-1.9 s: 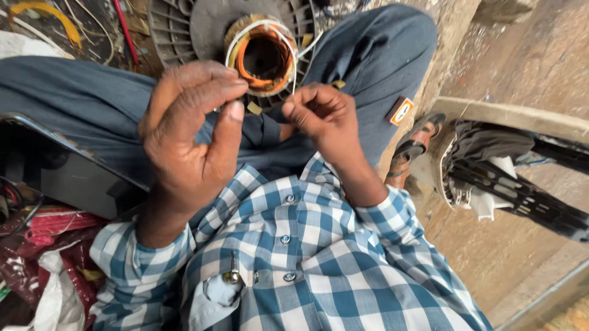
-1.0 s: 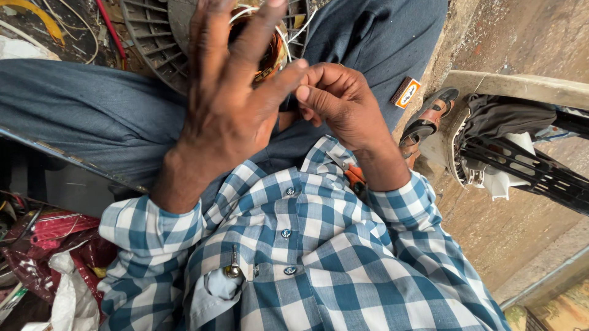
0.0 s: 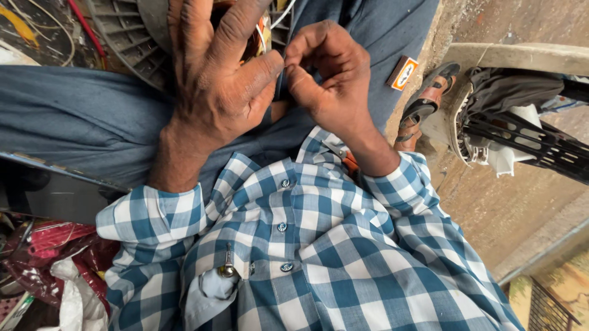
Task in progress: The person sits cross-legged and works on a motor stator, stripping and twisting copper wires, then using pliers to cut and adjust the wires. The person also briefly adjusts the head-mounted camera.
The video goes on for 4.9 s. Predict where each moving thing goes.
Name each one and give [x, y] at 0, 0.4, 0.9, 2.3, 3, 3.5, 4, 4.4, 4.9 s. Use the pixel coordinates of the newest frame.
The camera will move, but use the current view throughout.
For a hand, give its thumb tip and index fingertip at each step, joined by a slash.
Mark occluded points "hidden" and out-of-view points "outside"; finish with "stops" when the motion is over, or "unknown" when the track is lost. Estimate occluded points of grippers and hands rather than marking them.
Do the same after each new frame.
white lead wire with thin copper end: [263, 42] [259, 84] outside hidden hidden hidden hidden hidden hidden
left hand: [289, 48]/[292, 46] [276, 106]/[284, 98] outside unknown
right hand: [292, 69]/[298, 61] [302, 111]/[305, 87] outside unknown

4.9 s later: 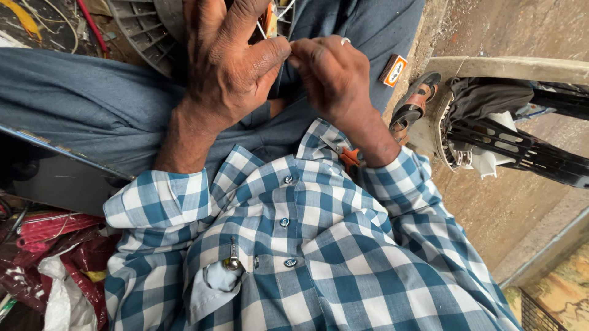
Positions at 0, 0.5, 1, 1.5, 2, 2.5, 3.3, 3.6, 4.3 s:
white lead wire with thin copper end: [261, 30] [300, 68] [281, 70] [231, 44] [161, 33] [83, 47] outside outside outside
left hand: [275, 55]/[278, 52] [314, 78]/[319, 79] [294, 86]/[297, 84] [251, 62]/[253, 65] [190, 50]/[198, 51] [117, 61]/[122, 67] [20, 121]/[19, 122] outside outside
right hand: [292, 57]/[299, 51] [324, 102]/[340, 73] [313, 81]/[312, 80] [267, 65]/[272, 63] [197, 65]/[205, 51] [145, 75]/[154, 60] [42, 126]/[40, 120] outside/[15, 116] outside

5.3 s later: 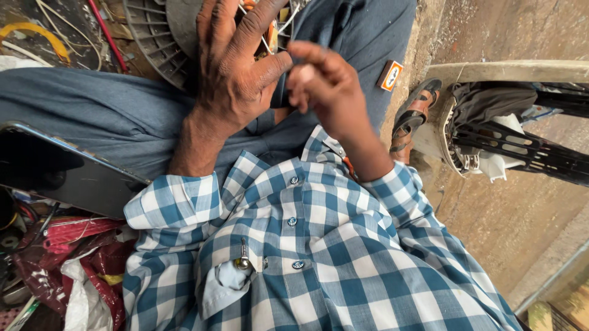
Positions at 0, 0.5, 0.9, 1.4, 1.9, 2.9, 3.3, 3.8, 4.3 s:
orange-handled scissors: [348, 165] [348, 165] [348, 165] [348, 165] [348, 165] [348, 165] [331, 164] [128, 142] outside
white lead wire with thin copper end: [267, 46] [251, 38] [234, 39] [202, 28] [198, 40] [142, 28] [115, 38] outside outside
left hand: [287, 58]/[285, 59] [206, 57]/[200, 29] [244, 68]/[238, 64] [193, 53]/[181, 49] [187, 61]/[180, 62] [110, 44]/[97, 42] [74, 55]/[53, 51] outside outside
right hand: [303, 69]/[289, 59] [274, 72]/[268, 72] [257, 84]/[258, 66] [206, 54]/[205, 42] [214, 65]/[215, 47] [157, 42]/[163, 53] [264, 194]/[257, 169] [173, 179]/[123, 113] [75, 146]/outside

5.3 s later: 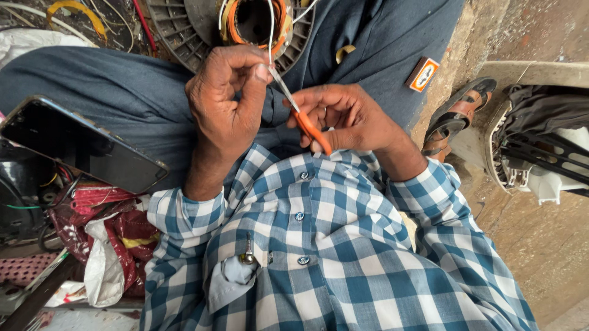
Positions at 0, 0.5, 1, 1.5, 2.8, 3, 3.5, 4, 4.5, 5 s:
orange-handled scissors: [301, 116] [285, 111] [268, 100] [264, 64] [349, 130] stops
white lead wire with thin copper end: [271, 46] [258, 45] [236, 31] outside [280, 64] [280, 64] [251, 3] [288, 23] [294, 39] [303, 47]
left hand: [262, 63]/[260, 61] [253, 68]/[250, 64] [238, 61]/[234, 59] [204, 2]/outside unknown
right hand: [321, 146]/[293, 101] [297, 142]/[276, 95] [282, 131]/[260, 82] [269, 86]/[246, 39] [304, 72]/[307, 62] [300, 50]/[308, 39] [270, 39]/[274, 28] [314, 39]/[313, 48] [318, 48]/[319, 51] [321, 58]/[321, 61]

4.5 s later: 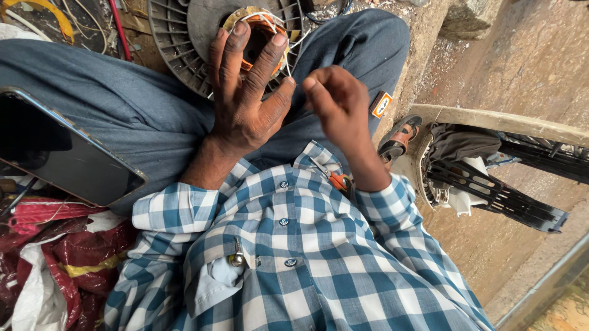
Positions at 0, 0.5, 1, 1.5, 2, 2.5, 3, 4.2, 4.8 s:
white lead wire with thin copper end: [287, 65] [293, 76] [297, 78] [294, 74] [279, 69] [272, 63] [281, 45] [300, 31] [281, 36]
left hand: [283, 86]/[286, 80] [274, 91]/[279, 87] [292, 98]/[295, 91] [287, 92]/[291, 87] [280, 87]/[280, 80] [262, 84]/[266, 79] [271, 66]/[270, 70] [292, 70]/[282, 70] [274, 66]/[265, 68]
right hand: [306, 81]/[305, 84] [306, 92]/[306, 96] [311, 92]/[310, 94] [312, 92]/[314, 93] [299, 82]/[294, 87] [288, 81]/[291, 77] [292, 78]/[295, 65] [302, 63]/[301, 52] [286, 71]/[284, 60]

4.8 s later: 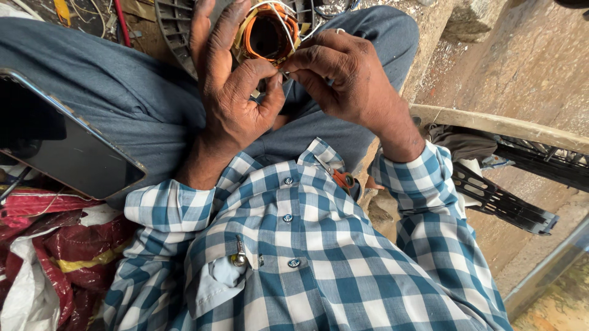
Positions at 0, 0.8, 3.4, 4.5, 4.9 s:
white lead wire with thin copper end: [291, 42] [272, 31] [240, 38] [274, 67] [302, 88]
left hand: [280, 70]/[270, 71] [242, 36]/[236, 22] [234, 23]/[230, 8] [268, 103]/[258, 98] [302, 122]/[290, 108]
right hand: [292, 76]/[291, 65] [280, 50]/[281, 28] [251, 48]/[259, 23] [274, 113]/[274, 90] [298, 128]/[297, 105]

